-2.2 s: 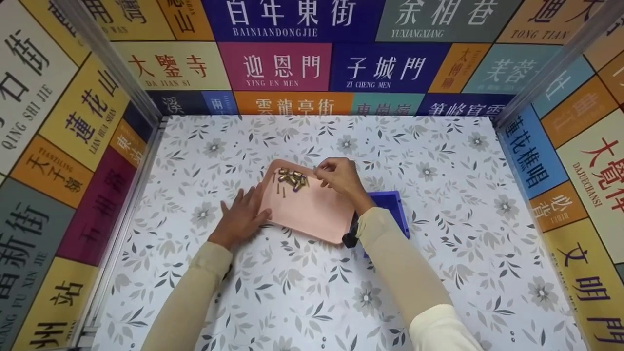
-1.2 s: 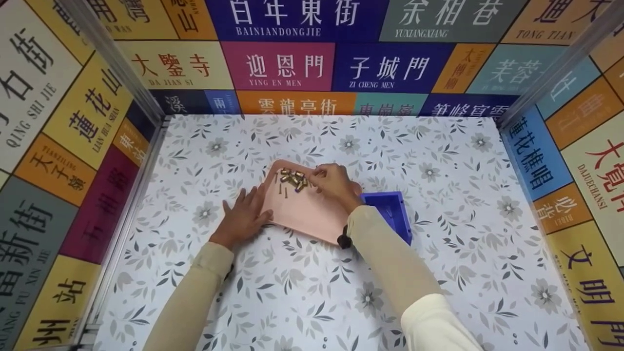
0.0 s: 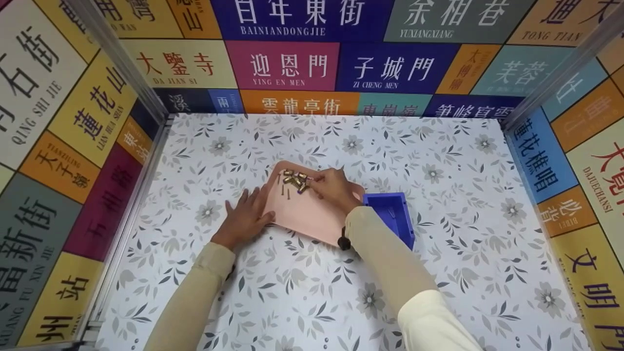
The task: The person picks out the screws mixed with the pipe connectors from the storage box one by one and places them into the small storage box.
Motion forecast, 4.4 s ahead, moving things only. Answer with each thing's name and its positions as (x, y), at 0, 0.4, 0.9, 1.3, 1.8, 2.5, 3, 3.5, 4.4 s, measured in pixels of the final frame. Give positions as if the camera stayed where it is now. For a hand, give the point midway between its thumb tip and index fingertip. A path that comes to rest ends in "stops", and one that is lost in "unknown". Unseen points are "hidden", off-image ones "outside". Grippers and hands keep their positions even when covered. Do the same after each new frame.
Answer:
small metal screw: hidden hidden hidden hidden (311, 181) (312, 178) (319, 172) (339, 166) (380, 179)
right hand: (316, 179) (315, 179) (316, 181) (318, 182) (321, 183) (321, 179) (328, 172) (345, 166) (390, 180)

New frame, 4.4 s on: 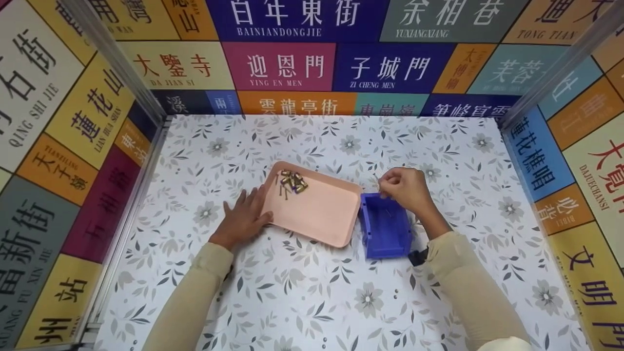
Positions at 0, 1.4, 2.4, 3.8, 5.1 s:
small metal screw: (377, 178) (388, 205) (388, 205) hidden hidden
right hand: (387, 179) (399, 206) (399, 207) (383, 200) (321, 188)

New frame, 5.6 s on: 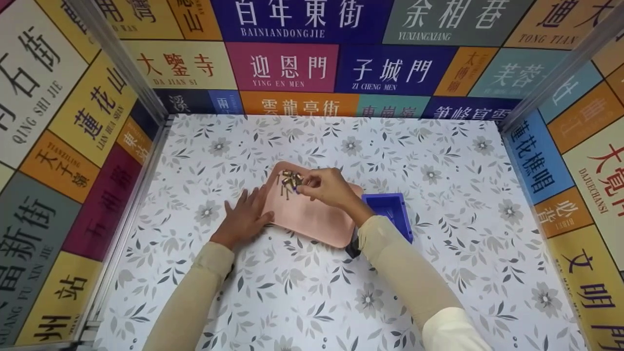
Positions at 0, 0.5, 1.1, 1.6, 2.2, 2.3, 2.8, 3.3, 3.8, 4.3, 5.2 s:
right hand: (306, 185) (299, 185) (296, 185) (291, 186) (288, 188) (288, 188) (291, 189) (296, 187) (300, 188) (301, 187) (297, 182)

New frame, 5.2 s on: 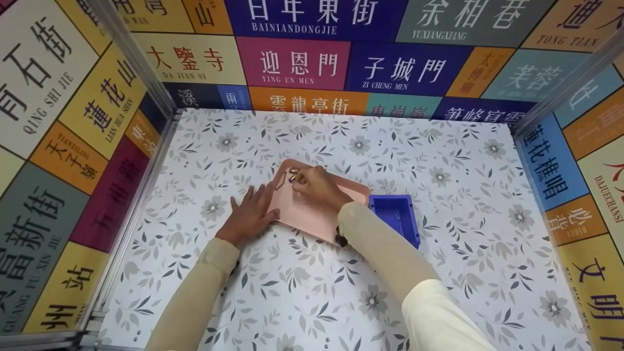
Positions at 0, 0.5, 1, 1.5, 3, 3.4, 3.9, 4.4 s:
small metal screw: (293, 187) (299, 186) hidden hidden (376, 199) (386, 205) (392, 208) hidden
right hand: (304, 180) (308, 179) (317, 176) (330, 176) (381, 194) (391, 198) (397, 201) (399, 203)

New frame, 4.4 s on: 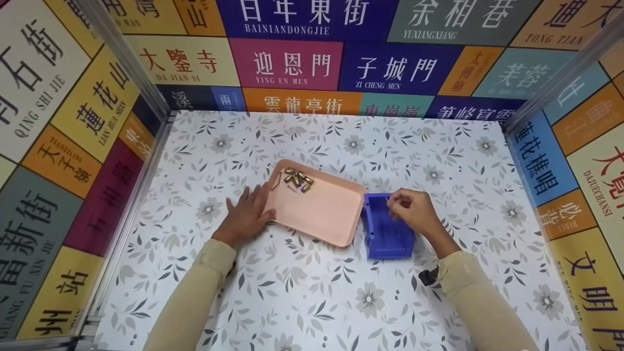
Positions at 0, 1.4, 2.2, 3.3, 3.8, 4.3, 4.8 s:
right hand: (394, 200) (379, 193) (347, 184) (317, 177) (312, 174) (308, 174) (306, 175)

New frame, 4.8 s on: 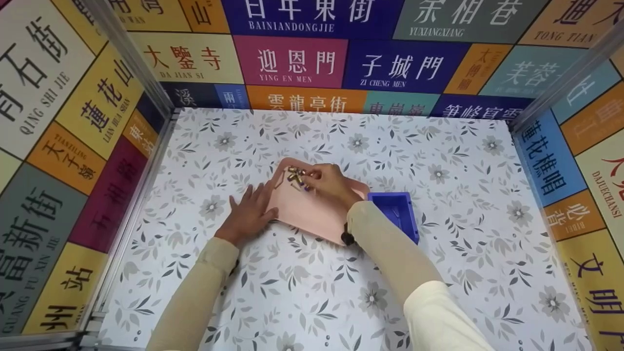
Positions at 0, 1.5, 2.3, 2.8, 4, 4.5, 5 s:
small metal screw: hidden hidden hidden (299, 179) (313, 171) (329, 166) (344, 171)
right hand: (309, 173) (308, 176) (308, 180) (307, 177) (316, 169) (328, 165) (342, 170)

